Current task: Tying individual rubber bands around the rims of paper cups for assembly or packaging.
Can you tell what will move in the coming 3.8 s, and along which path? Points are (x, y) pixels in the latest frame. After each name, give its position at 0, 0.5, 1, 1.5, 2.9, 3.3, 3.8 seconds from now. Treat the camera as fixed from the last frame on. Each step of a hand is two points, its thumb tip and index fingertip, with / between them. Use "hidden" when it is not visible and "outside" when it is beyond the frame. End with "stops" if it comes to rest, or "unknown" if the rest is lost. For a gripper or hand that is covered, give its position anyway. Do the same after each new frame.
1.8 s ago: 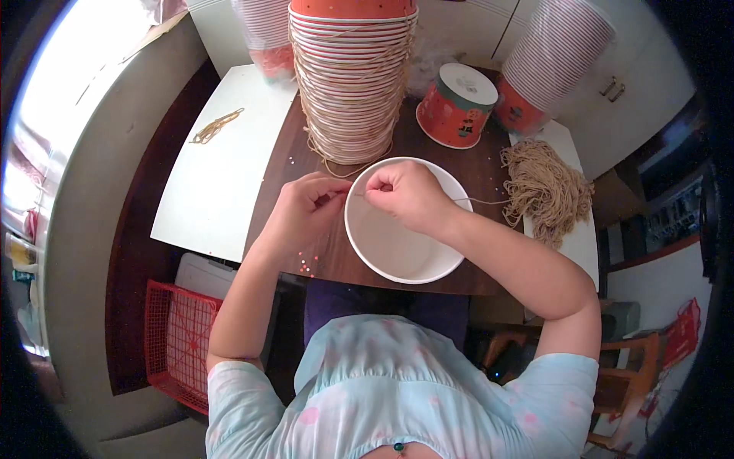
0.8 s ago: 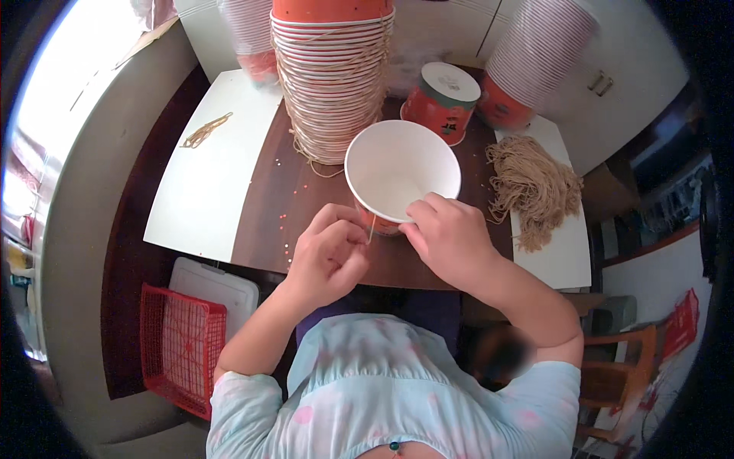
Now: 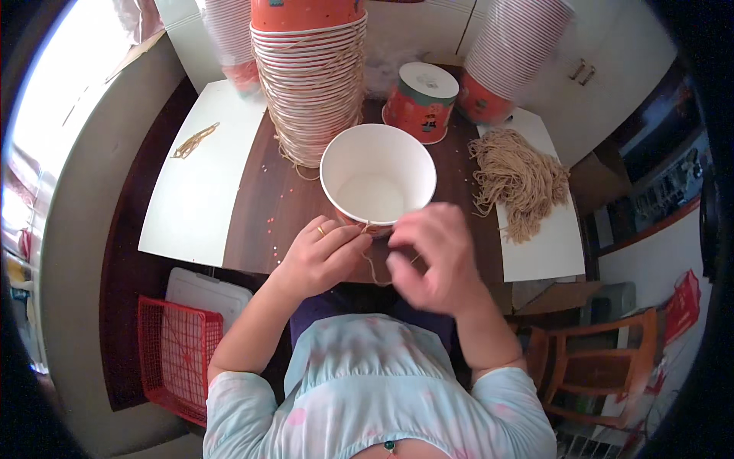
orange paper bucket with white interior: (377, 178) (378, 183) (324, 183) (323, 185) (335, 183) stops
piece of tan twine: (376, 278) (365, 251) (354, 255) (352, 245) (354, 240) (356, 240) (347, 255)
left hand: (356, 257)/(367, 234) (354, 253)/(359, 246) (347, 245)/(343, 243) (343, 252)/(342, 239) (342, 245)/(341, 240) (342, 246)/(341, 244) (341, 264)/(349, 266)
right hand: (396, 257)/(402, 240) (378, 251)/(378, 245) (359, 239)/(347, 232) (360, 235)/(351, 237) (372, 230)/(365, 230) (374, 230)/(383, 226) (381, 240)/(389, 217)

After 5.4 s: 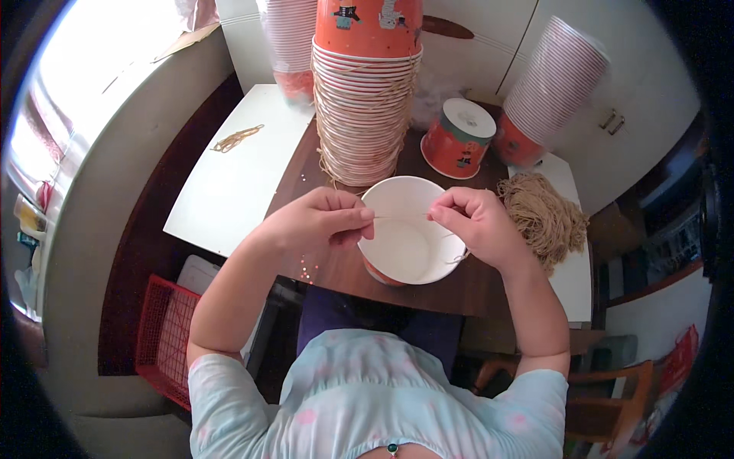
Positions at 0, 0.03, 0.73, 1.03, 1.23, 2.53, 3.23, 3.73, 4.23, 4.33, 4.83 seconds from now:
orange paper bucket with white interior: (411, 233) (411, 233) (411, 233) (411, 233) (411, 233) (396, 252) (408, 260) (419, 249) stops
piece of tan twine: (404, 217) (403, 218) (391, 214) (409, 225) (433, 238) (435, 274) (433, 280) (435, 275) (432, 270) stops
left hand: (376, 211)/(370, 234) (371, 212)/(367, 235) (391, 209)/(383, 235) (399, 196)/(396, 212) (402, 178)/(394, 194) (382, 191)/(376, 189) (377, 220)/(384, 208) (362, 217)/(373, 216) (357, 219)/(371, 218) (359, 220)/(372, 220) (366, 225)/(372, 220)
right hand: (433, 212)/(429, 214) (436, 215)/(433, 217) (394, 223)/(388, 212) (404, 204)/(401, 206) (413, 184)/(405, 187) (442, 225)/(447, 222) (444, 222)/(447, 217) (398, 227)/(400, 229) (392, 228)/(396, 231) (394, 226)/(396, 230) (388, 227)/(391, 231)

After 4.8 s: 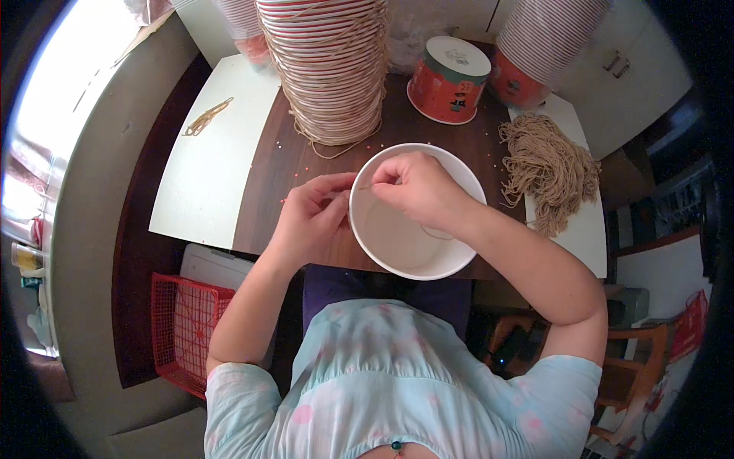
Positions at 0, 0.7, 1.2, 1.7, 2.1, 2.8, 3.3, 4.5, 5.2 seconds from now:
orange paper bucket with white interior: (417, 213) (434, 238) (433, 231) (439, 221) (450, 203) (350, 161) (304, 173) (340, 171) (325, 172)
piece of tan twine: (432, 233) (385, 243) (390, 234) (381, 225) (405, 232) (355, 214) (327, 232) (341, 227) (324, 208)
left hand: (350, 190)/(358, 183) (364, 229)/(376, 238) (359, 226)/(364, 226) (373, 244)/(371, 233) (386, 248)/(384, 240) (352, 229)/(349, 223) (321, 239)/(318, 243) (341, 241)/(334, 240) (337, 243)/(332, 241)
right hand: (376, 189)/(381, 193) (404, 252)/(405, 238) (419, 218)/(418, 203) (409, 240)/(414, 239) (402, 267)/(409, 261) (367, 229)/(362, 222) (357, 231)/(354, 225) (358, 234)/(351, 231) (352, 240)/(339, 235)

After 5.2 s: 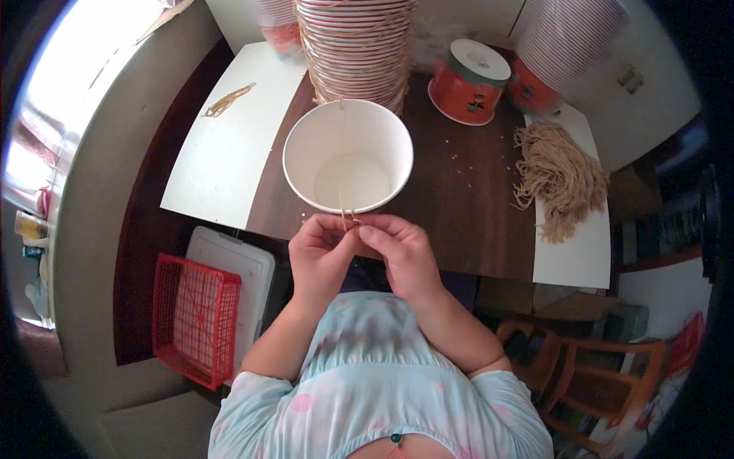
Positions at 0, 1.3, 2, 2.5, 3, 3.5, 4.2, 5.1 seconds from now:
orange paper bucket with white interior: (347, 157) (340, 158) (343, 161) (342, 157) (342, 157) (342, 158) (342, 158) (336, 180)
piece of tan twine: (343, 193) (340, 180) (360, 219) (367, 213) (343, 176) (336, 176) (329, 181) (352, 233)
left hand: (353, 228)/(348, 226) (352, 233)/(348, 224) (352, 234)/(348, 224) (347, 235)/(363, 212) (352, 234)/(366, 214) (354, 232)/(359, 221) (346, 235)/(350, 224) (338, 236)/(325, 238)
right hand: (368, 226)/(355, 220) (370, 223)/(353, 221) (378, 212)/(365, 217) (383, 208)/(370, 217) (373, 226)/(366, 220) (385, 215)/(377, 216) (393, 207)/(384, 213) (377, 234)/(382, 226)

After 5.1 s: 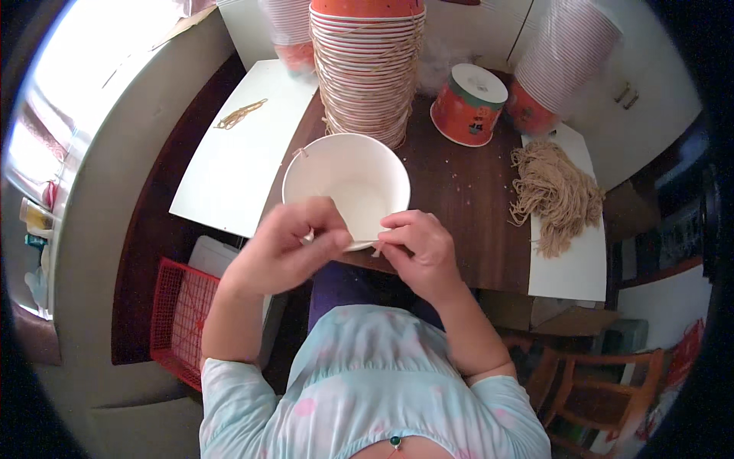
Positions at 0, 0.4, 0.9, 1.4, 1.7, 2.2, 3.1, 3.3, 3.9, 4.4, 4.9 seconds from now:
orange paper bucket with white interior: (346, 192) (367, 187) (350, 180) outside outside outside stops
orange paper bucket with white interior: (469, 106) (469, 106) (469, 106) (469, 106) (469, 106) (465, 103) (422, 192) (425, 201) (441, 203) stops
piece of tan twine: (359, 241) (342, 217) (320, 183) (343, 69) (362, 1) hidden hidden hidden hidden hidden hidden
piece of tan twine: hidden hidden hidden hidden hidden hidden hidden hidden (513, 209) (540, 229) (542, 244)
left hand: (347, 241)/(335, 244) (313, 194)/(311, 211) (259, 197)/(278, 184) unknown
right hand: (382, 244)/(386, 237) (399, 234)/(403, 202) (403, 156)/(400, 139) unknown

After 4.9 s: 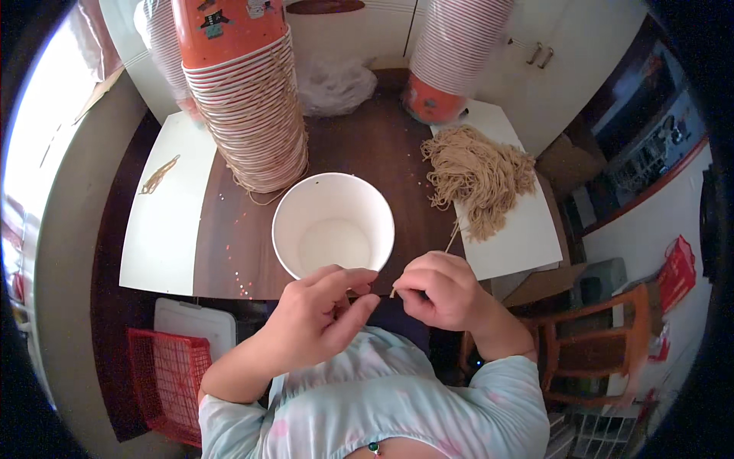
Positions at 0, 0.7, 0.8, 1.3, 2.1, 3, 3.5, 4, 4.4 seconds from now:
orange paper bucket with white interior: (333, 228) (333, 228) (333, 228) (333, 228) (336, 232) (364, 248) (374, 234) (363, 199) (351, 194)
piece of tan twine: (451, 241) (399, 273) (404, 272) (364, 277) (419, 258) (405, 207) (403, 190) (329, 230) (410, 214)
left hand: (368, 300)/(371, 287) (326, 303)/(333, 295) (336, 300)/(342, 293) (349, 290)/(354, 284) (302, 183)/(303, 149) (297, 223)/(307, 217) (310, 232)/(314, 224) (293, 235)/(296, 236) (302, 234)/(308, 240)
right hand: (402, 290)/(402, 283) (480, 230)/(484, 204) (483, 238)/(487, 203) (367, 286)/(363, 260) (375, 191)/(376, 187) (323, 222)/(328, 227) (321, 223)/(328, 226) (342, 243)/(340, 216) (351, 248)/(361, 245)

